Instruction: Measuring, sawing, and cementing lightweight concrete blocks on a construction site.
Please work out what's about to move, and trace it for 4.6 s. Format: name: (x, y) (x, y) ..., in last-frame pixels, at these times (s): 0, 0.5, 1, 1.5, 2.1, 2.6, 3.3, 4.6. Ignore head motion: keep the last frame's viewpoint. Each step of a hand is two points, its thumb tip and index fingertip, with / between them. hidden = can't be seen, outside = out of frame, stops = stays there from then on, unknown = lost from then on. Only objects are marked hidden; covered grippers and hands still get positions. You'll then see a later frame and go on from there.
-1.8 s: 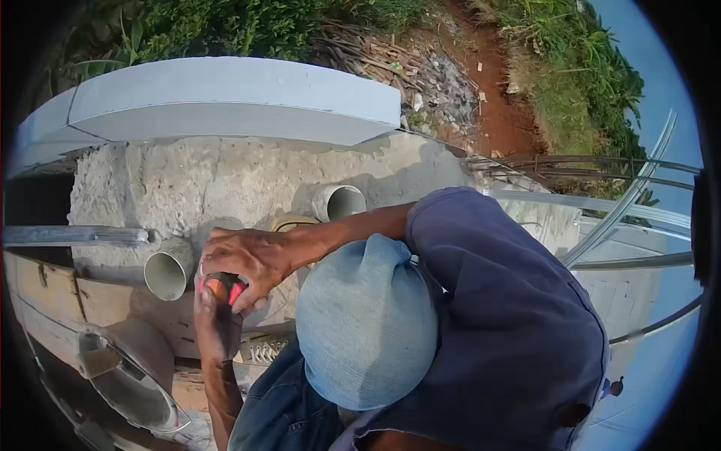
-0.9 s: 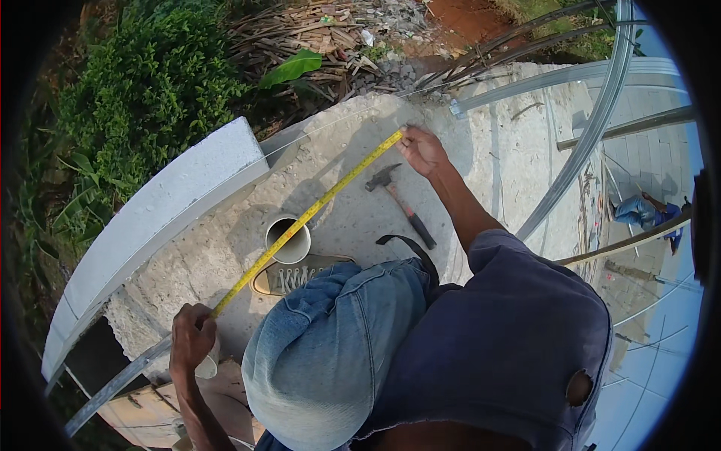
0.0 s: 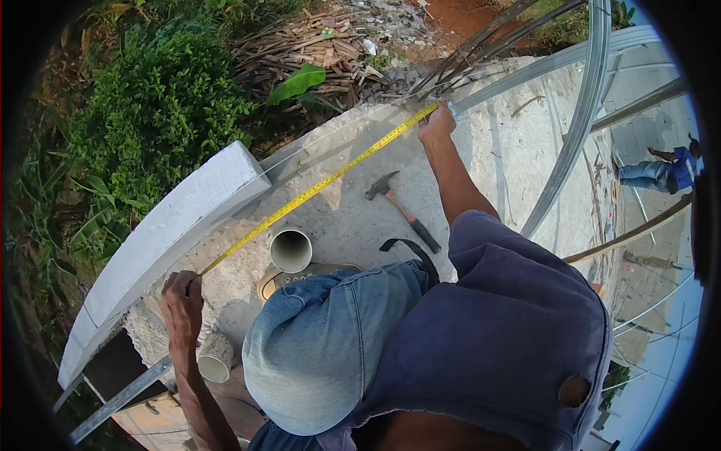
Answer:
red and black tape measure: (189, 288) (153, 296) (149, 271) (154, 267) (151, 268) (149, 269) (153, 277) (376, 416)
left hand: (194, 281)/(193, 281) (150, 267)/(154, 274) (145, 239)/(145, 250) (149, 235)/(147, 244) (145, 237)/(146, 245) (144, 238)/(144, 245) (144, 252)/(145, 257) (357, 431)/(357, 418)
right hand: (442, 99)/(436, 98) (445, 65)/(444, 70) (454, 59)/(456, 65) (460, 60)/(462, 65) (457, 59)/(461, 65) (457, 58)/(461, 65) (451, 51)/(455, 58) outside

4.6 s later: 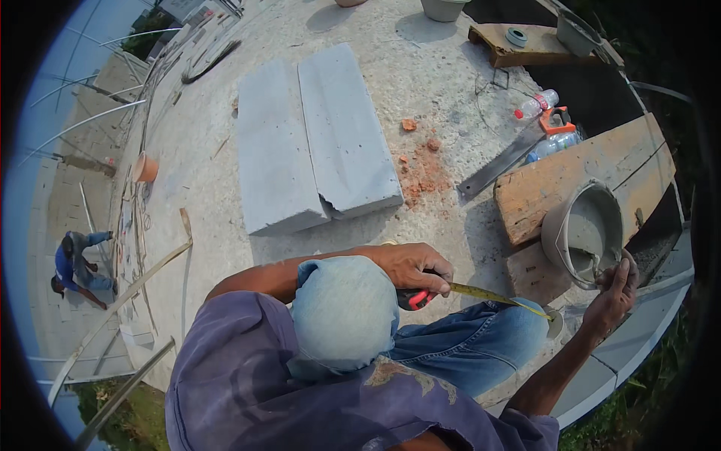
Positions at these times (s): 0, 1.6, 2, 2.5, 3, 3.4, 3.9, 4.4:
red and black tape measure: (413, 298) (277, 243) (247, 263) (229, 259) (205, 247) (199, 238) (212, 233) (215, 265)
light grey concrete block: (276, 149) (287, 157) (264, 152) (265, 151) (254, 151) (256, 172) stops
left hand: (443, 287)/(436, 293) (259, 240)/(277, 241) (230, 252)/(239, 256) (214, 248)/(223, 249) (197, 233)/(203, 237) (196, 211)/(206, 220) (206, 203)/(217, 212) (211, 242)/(217, 249)
right hand: (623, 260)/(620, 248) (277, 75)/(277, 60) (272, 74)/(282, 60) (277, 75)/(290, 62) (287, 69)/(300, 55) (246, 131)/(233, 123) (242, 129)/(237, 127) (272, 75)/(272, 73)

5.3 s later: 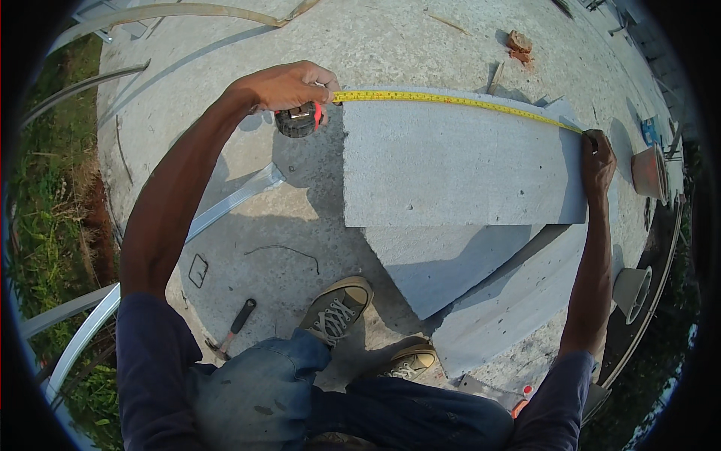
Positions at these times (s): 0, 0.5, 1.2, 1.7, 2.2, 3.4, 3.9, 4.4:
red and black tape measure: (299, 118) (305, 116) (313, 135) (314, 234) (414, 329) (464, 292) stops
light grey concrete block: (467, 163) (467, 163) (467, 163) (467, 163) (467, 163) (522, 160) (593, 354) (593, 354)
hand saw with orange handle: (498, 393) (498, 393) (498, 393) (498, 393) (498, 393) (511, 407) outside (655, 258)
left hand: (332, 99)/(329, 106) (330, 96)/(323, 106) (336, 112)/(325, 123) (325, 195)/(319, 200) (448, 330)/(449, 293) (424, 184)/(427, 137) (578, 356)/(642, 335) unknown
right hand: (587, 137)/(589, 134) (584, 133)/(582, 129) (586, 144)/(586, 145) (582, 220)/(583, 221) (454, 361)/(470, 350) (498, 393)/(494, 389) outside outside

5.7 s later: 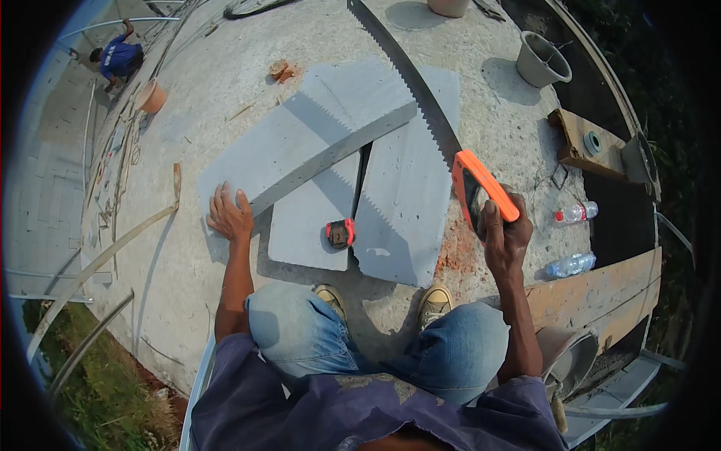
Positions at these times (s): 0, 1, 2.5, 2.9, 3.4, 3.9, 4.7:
hand saw with orange handle: (435, 118) (380, 147) (351, 142) (346, 138) (381, 167) (368, 156) (378, 156)
left hand: (241, 191)/(222, 184) (319, 81)/(311, 88) (312, 94)/(310, 94) (316, 91)/(315, 92) (317, 89)/(315, 89) (313, 88)/(310, 89) (308, 89)/(304, 91)
right hand: (490, 203)/(490, 196) (413, 234)/(419, 202) (396, 191)/(402, 172) (399, 183)/(405, 168) (431, 242)/(436, 224) (410, 233)/(417, 209) (414, 248)/(426, 226)

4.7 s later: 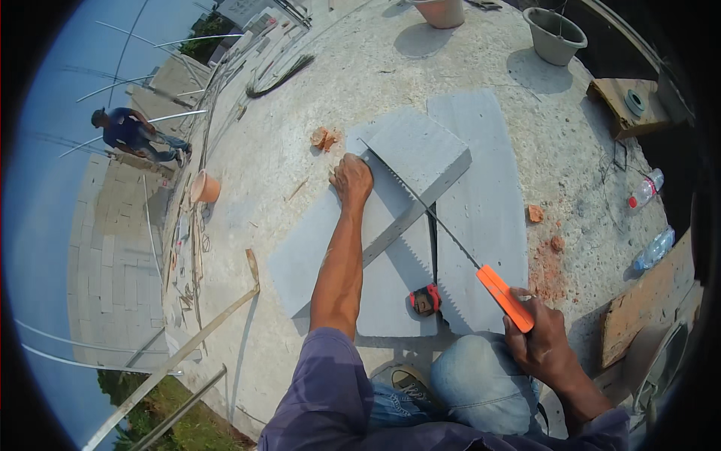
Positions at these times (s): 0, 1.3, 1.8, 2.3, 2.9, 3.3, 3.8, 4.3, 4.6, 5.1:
hand saw with orange handle: (446, 231) (444, 229) (439, 231) (429, 200) (475, 265) (471, 259) (451, 234) (425, 195) (436, 206) (419, 193)
left hand: (356, 159)/(352, 161) (371, 158)/(365, 155) (366, 160)/(362, 159) (368, 159)/(363, 158) (357, 155)/(353, 156) (358, 156)/(354, 155) stops
right hand: (501, 310)/(509, 286) (491, 287)/(496, 279) (494, 296)/(498, 287) (465, 252)/(469, 243) (512, 325)/(518, 321) (500, 315)/(507, 306) (500, 303)/(503, 299) (458, 236)/(463, 233) (474, 271)/(479, 264) (456, 233)/(456, 227)

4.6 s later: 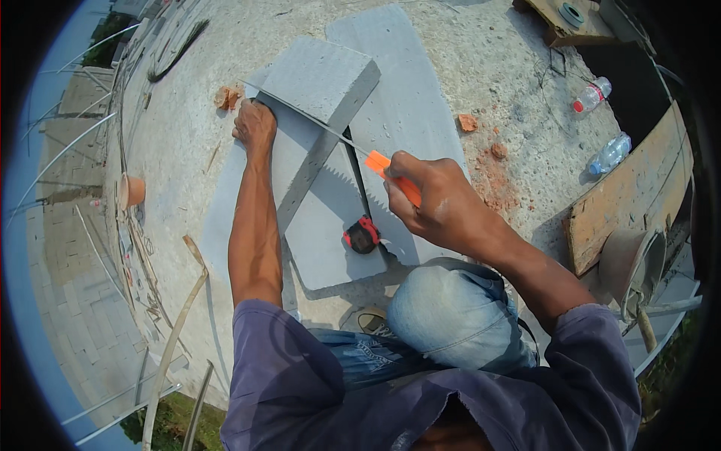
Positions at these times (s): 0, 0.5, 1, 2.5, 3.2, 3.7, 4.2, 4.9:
hand saw with orange handle: (336, 134) (317, 125) (358, 150) (335, 136) (297, 106) (333, 129) (370, 153) (384, 163)
right hand: (400, 198)/(404, 189) (371, 160)/(369, 152) (416, 199)/(416, 191) (416, 188)/(420, 165) (411, 180)/(414, 158) (410, 186)/(415, 165) (448, 206)/(452, 182) (465, 233)/(467, 209)

